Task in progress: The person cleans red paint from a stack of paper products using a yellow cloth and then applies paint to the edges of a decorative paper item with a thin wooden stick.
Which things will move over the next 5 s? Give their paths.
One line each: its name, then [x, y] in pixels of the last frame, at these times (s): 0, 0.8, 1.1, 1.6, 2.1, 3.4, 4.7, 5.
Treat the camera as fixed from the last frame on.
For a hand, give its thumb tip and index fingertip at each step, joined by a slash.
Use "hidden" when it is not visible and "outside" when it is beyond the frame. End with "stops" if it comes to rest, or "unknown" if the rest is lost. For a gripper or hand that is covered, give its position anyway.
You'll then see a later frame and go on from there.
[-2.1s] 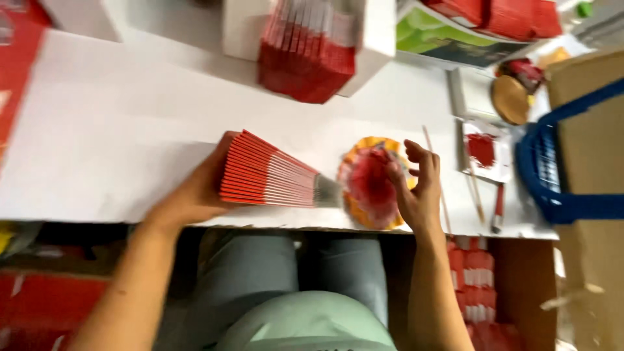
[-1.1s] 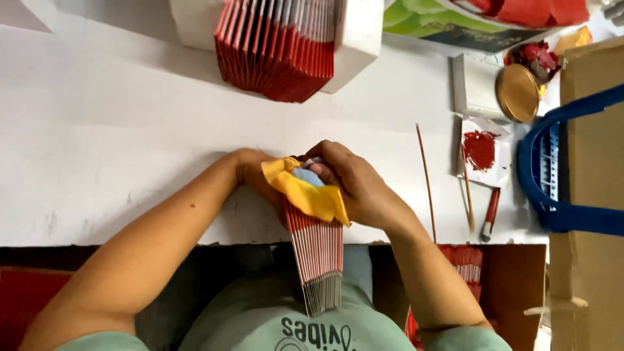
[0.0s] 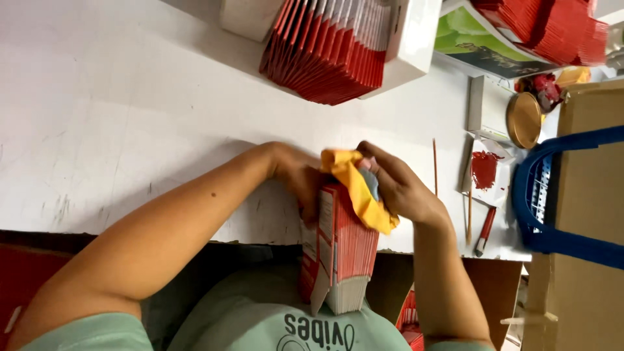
stack of flat red cartons: [339, 244] [325, 243] [344, 241] [355, 249] [325, 228] [321, 201] stops
yellow cloth with red stains: [359, 188] [355, 240] [401, 213] [397, 207] [397, 207] [331, 215] [324, 203] [325, 196]
left hand: [304, 224]/[322, 214] [321, 262]/[320, 233] [333, 281]/[322, 219] [339, 299]/[365, 198] [337, 267]/[332, 203] [316, 226]/[340, 167] [324, 238]/[342, 165] [321, 230]/[341, 161]
right hand: [370, 161]/[356, 152] [387, 250]/[353, 235] [434, 188]/[410, 177] [332, 280]/[374, 188] [325, 256]/[371, 177] [327, 238]/[332, 214] [324, 231]/[328, 209] [334, 221]/[329, 201]

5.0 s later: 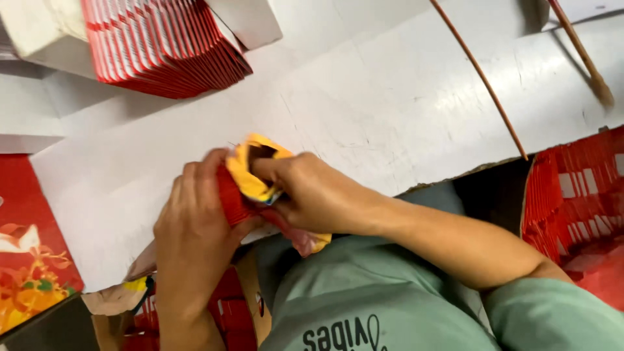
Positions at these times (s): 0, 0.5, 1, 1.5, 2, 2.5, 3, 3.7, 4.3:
stack of flat red cartons: [230, 197] [243, 190] [245, 201] [240, 197] [235, 194] [140, 271] [232, 204] outside outside
yellow cloth with red stains: [265, 180] [280, 182] [270, 172] [243, 152] [325, 170] [229, 197] [306, 155] [295, 137] [295, 137]
left hand: [267, 219]/[228, 152] [272, 216]/[225, 153] [277, 226]/[225, 167] [273, 222]/[214, 162] [271, 224]/[206, 161] [252, 215]/[193, 142] [263, 234]/[192, 176] outside outside
right hand: [276, 204]/[261, 188] [268, 195]/[260, 183] [271, 186]/[256, 170] [248, 169]/[240, 154] [324, 152]/[319, 139] [250, 236]/[233, 216] [343, 115]/[355, 60] [360, 113]/[362, 80] [357, 91]/[361, 65]

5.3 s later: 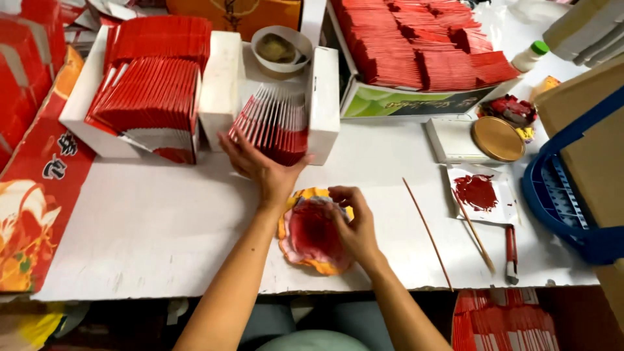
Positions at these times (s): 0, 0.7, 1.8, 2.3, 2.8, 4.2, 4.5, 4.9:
stack of flat red cartons: [273, 125] [256, 130] [271, 154] [296, 194] [457, 249] [251, 174] [274, 139] [262, 179]
left hand: [312, 156]/[232, 129] [277, 149]/[213, 139] [292, 176]/[236, 167] [286, 211]/[260, 199] [428, 274]/[442, 211] [271, 197]/[212, 189] [287, 161]/[240, 162] [248, 208]/[247, 205]
right hand: [329, 206]/[331, 192] [329, 216]/[328, 203] [277, 167]/[281, 150] [350, 227]/[380, 192] [507, 283]/[474, 266] [392, 248]/[395, 234] [397, 254]/[403, 238] [475, 233]/[485, 219]

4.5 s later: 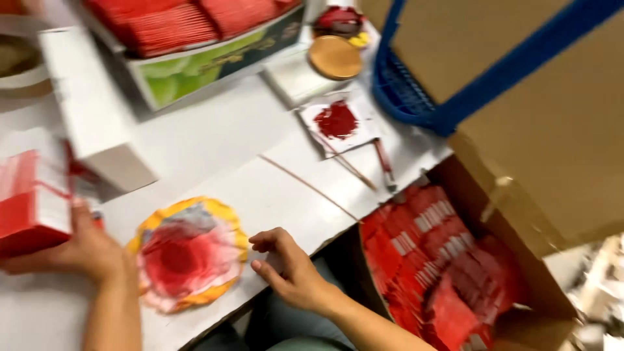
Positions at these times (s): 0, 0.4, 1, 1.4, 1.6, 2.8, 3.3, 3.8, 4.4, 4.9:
yellow cloth with red stains: [187, 253] [187, 253] [189, 220] [218, 167] [214, 159] [201, 156] [209, 162] [208, 184] [202, 188] [202, 188]
stack of flat red cartons: [39, 195] [60, 253] [16, 225] stops
paint-tipped wooden stick: [349, 166] [349, 166] [337, 137] [333, 133] [336, 131] [322, 138] [340, 122] [252, 194] [272, 191] [265, 176]
left hand: [88, 208]/[8, 250] [66, 296]/[68, 289] [158, 238]/[161, 239] [184, 170]/[178, 165] [187, 167]/[175, 153] [194, 168]/[189, 151] [240, 202]/[204, 148] [238, 227]/[199, 160] [239, 234]/[196, 163] [239, 236]/[199, 163]
right hand: [257, 261]/[257, 237] [329, 183]/[332, 164] [354, 157]/[346, 142] [351, 147]/[346, 137] [354, 144]/[351, 137] [338, 150]/[337, 141] [352, 144]/[350, 145] [275, 193]/[279, 192] [282, 187]/[293, 189] [281, 173]/[298, 175]

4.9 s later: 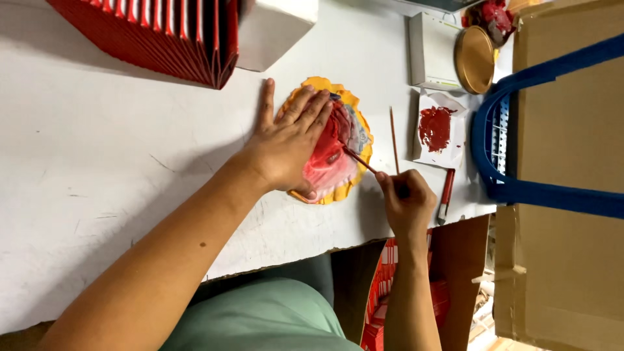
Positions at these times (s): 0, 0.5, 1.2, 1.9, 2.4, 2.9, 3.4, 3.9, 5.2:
yellow cloth with red stains: [330, 142] [330, 142] [330, 142] [330, 142] [330, 142] [330, 142] [330, 142] [330, 142] [303, 169]
paint-tipped wooden stick: [362, 162] [361, 162] [340, 171] [357, 154] [349, 159] [351, 159] [345, 170] [363, 172] [334, 189]
left hand: [307, 201]/[324, 101] [307, 203]/[326, 100] [302, 204]/[327, 102] [307, 204]/[326, 99] [315, 199]/[326, 101] [314, 182]/[329, 102] [311, 187]/[330, 100] [310, 186]/[332, 96] [328, 139]/[333, 129]
right hand: [381, 173]/[392, 187] [379, 169]/[385, 182] [360, 177]/[374, 186] [376, 164]/[385, 178] [364, 175]/[369, 167] [371, 165]/[379, 172] [364, 176]/[374, 181] [376, 172]/[384, 181] [344, 198]/[359, 211]

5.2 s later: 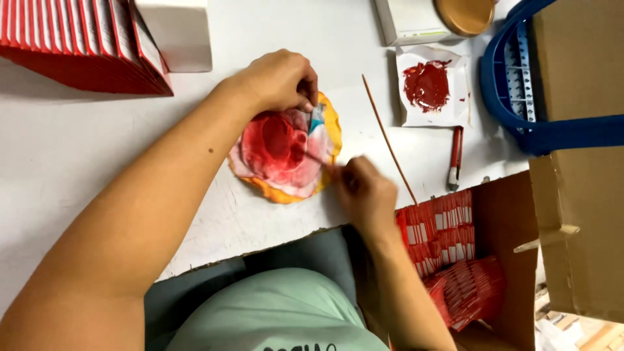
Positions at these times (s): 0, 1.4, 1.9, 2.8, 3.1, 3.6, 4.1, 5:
yellow cloth with red stains: [287, 148] [291, 143] [286, 151] [289, 154] [288, 161] [286, 162] [283, 165] [284, 159]
paint-tipped wooden stick: [320, 161] [324, 170] [311, 180] [319, 176] [312, 196] [320, 195] [315, 160] [331, 161]
left hand: [310, 113]/[314, 103] [313, 104]/[314, 94] [309, 107]/[310, 96] [304, 117]/[301, 105] [302, 115]/[297, 107] [298, 115]/[293, 107] [297, 121]/[292, 110] [299, 120]/[296, 108]
right hand: [332, 168]/[350, 178] [326, 177]/[335, 174] [320, 193]/[334, 196] [321, 180]/[337, 176] [330, 210]/[345, 211] [331, 205]/[349, 210] [332, 174]/[357, 180] [348, 176]/[359, 173]

